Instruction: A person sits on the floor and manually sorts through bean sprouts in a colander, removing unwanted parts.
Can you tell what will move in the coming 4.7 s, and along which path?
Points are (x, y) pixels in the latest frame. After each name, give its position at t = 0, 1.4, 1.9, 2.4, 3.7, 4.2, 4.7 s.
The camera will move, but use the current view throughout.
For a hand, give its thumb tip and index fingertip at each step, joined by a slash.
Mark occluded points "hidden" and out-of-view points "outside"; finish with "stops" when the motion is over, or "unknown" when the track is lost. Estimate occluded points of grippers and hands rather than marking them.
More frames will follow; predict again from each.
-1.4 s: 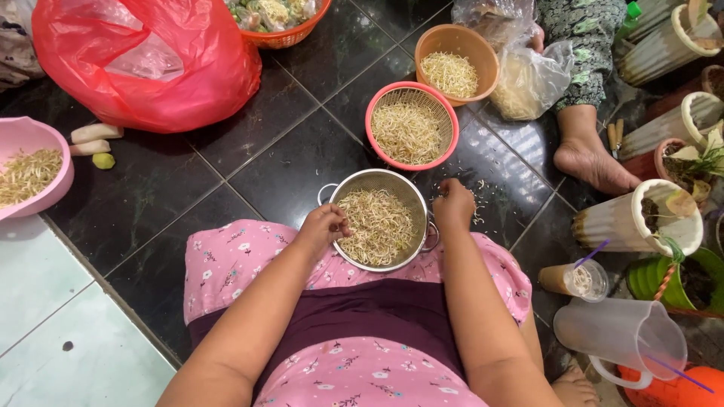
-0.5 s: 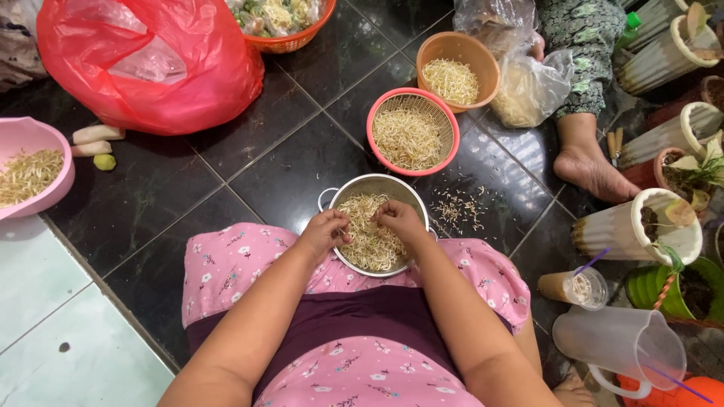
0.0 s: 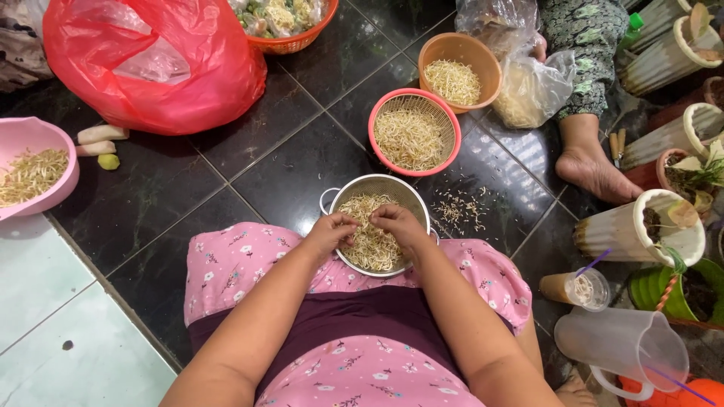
right hand: (369, 222)/(371, 218) (469, 202)/(475, 204) (381, 225)/(379, 220) (371, 231)/(370, 226) (359, 225)/(361, 225) (359, 223)/(360, 223) (391, 213)/(385, 206)

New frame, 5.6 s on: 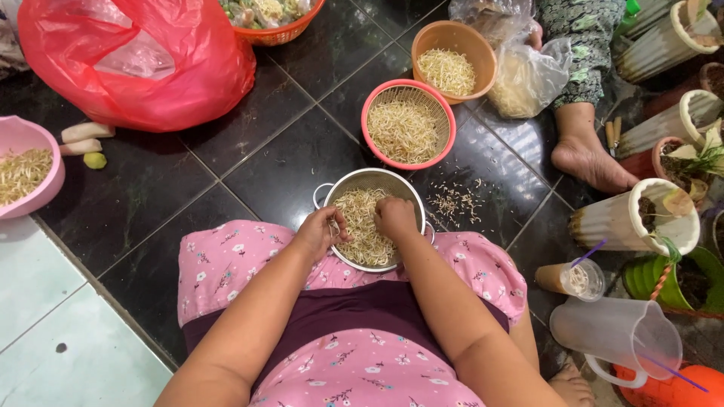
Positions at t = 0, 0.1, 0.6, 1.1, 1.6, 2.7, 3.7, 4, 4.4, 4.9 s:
small bunch of bean sprouts: (334, 226) (334, 228) (347, 222) (348, 218) (345, 220) (335, 229) (345, 222) (347, 223) (349, 223) (342, 229)
left hand: (334, 206)/(340, 216) (337, 209)/(340, 213) (353, 219)/(349, 212) (352, 222)/(350, 216) (349, 223)/(349, 218) (339, 219)/(338, 217) (348, 217)/(346, 213) (356, 233)/(355, 228) (354, 230)/(354, 227) (348, 225)/(350, 226)
right hand: (377, 216)/(379, 214) (378, 218)/(380, 213) (356, 220)/(357, 216) (354, 216)/(354, 212) (350, 215)/(355, 217) (389, 214)/(388, 212) (351, 222)/(348, 214) (352, 223)/(352, 220) (352, 225)/(352, 223) (388, 200)/(387, 197)

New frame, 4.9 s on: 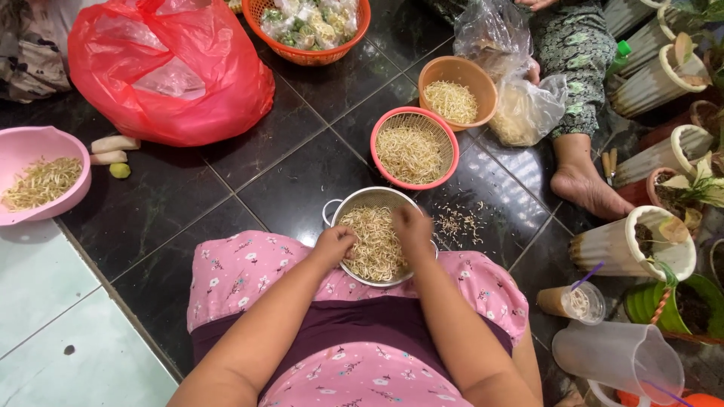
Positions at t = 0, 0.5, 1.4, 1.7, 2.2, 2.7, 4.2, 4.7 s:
left hand: (355, 238)/(357, 239) (347, 229)/(352, 231) (352, 229)/(351, 231) (351, 224)/(350, 226) (350, 224)/(349, 225) (349, 225)/(348, 226) (353, 224)/(350, 224) (354, 228)/(351, 227)
right hand: (395, 214)/(395, 212) (408, 222)/(407, 219) (369, 257)/(380, 242) (375, 247)/(377, 236) (390, 231)/(391, 227) (381, 234)/(382, 229) (362, 230)/(361, 227) (362, 230)/(363, 229)

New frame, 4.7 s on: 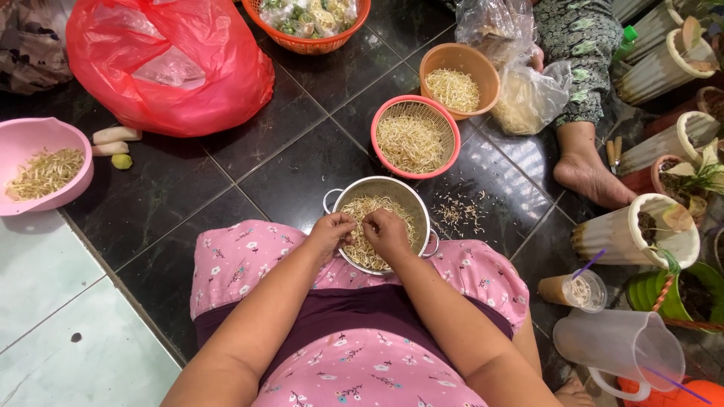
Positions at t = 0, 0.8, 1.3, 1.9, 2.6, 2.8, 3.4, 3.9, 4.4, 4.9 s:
right hand: (365, 225)/(366, 224) (452, 202)/(451, 204) (376, 250)/(373, 225) (388, 226)/(385, 219) (386, 222)/(382, 215) (382, 222)/(381, 206) (357, 231)/(358, 225) (369, 220)/(367, 209) (366, 226)/(367, 222) (364, 227)/(366, 226)

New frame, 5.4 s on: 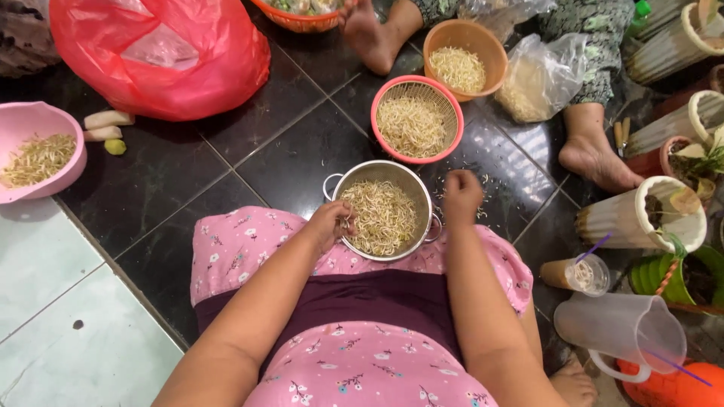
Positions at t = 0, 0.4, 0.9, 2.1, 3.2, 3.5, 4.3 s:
small bunch of bean sprouts: (344, 222) (342, 219) (341, 220) (355, 215) (342, 221) (338, 221) (357, 210)
right hand: (452, 178)/(448, 177) (420, 188)/(420, 178) (372, 209)/(373, 208) (366, 217)/(365, 198) (454, 183)/(455, 179) (368, 210)/(369, 206) (367, 211)/(365, 200)

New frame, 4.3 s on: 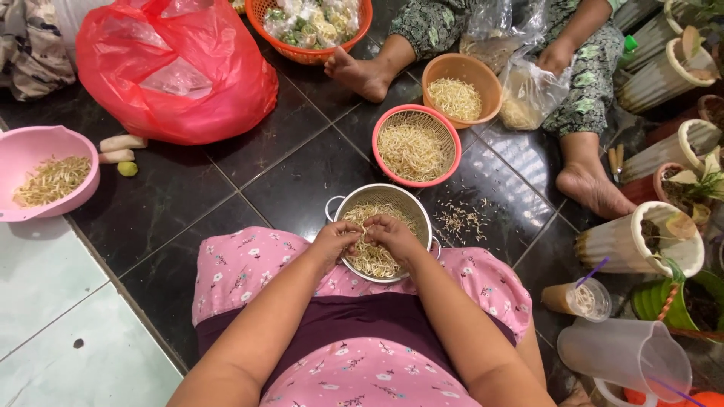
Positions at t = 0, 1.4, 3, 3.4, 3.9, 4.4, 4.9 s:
small bunch of bean sprouts: (359, 232) (350, 234) (344, 240) (342, 236) (347, 238) (361, 233) (350, 234)
left hand: (360, 234)/(360, 229) (354, 230)/(347, 231) (340, 218)/(349, 225) (338, 218)/(346, 225) (354, 229)/(355, 227) (366, 233)/(363, 229) (359, 230)/(358, 228)
right hand: (368, 232)/(367, 222) (362, 231)/(364, 230) (504, 215)/(512, 211) (371, 226)/(378, 220) (387, 219)/(386, 216) (367, 235)/(368, 231) (375, 227)/(372, 226)

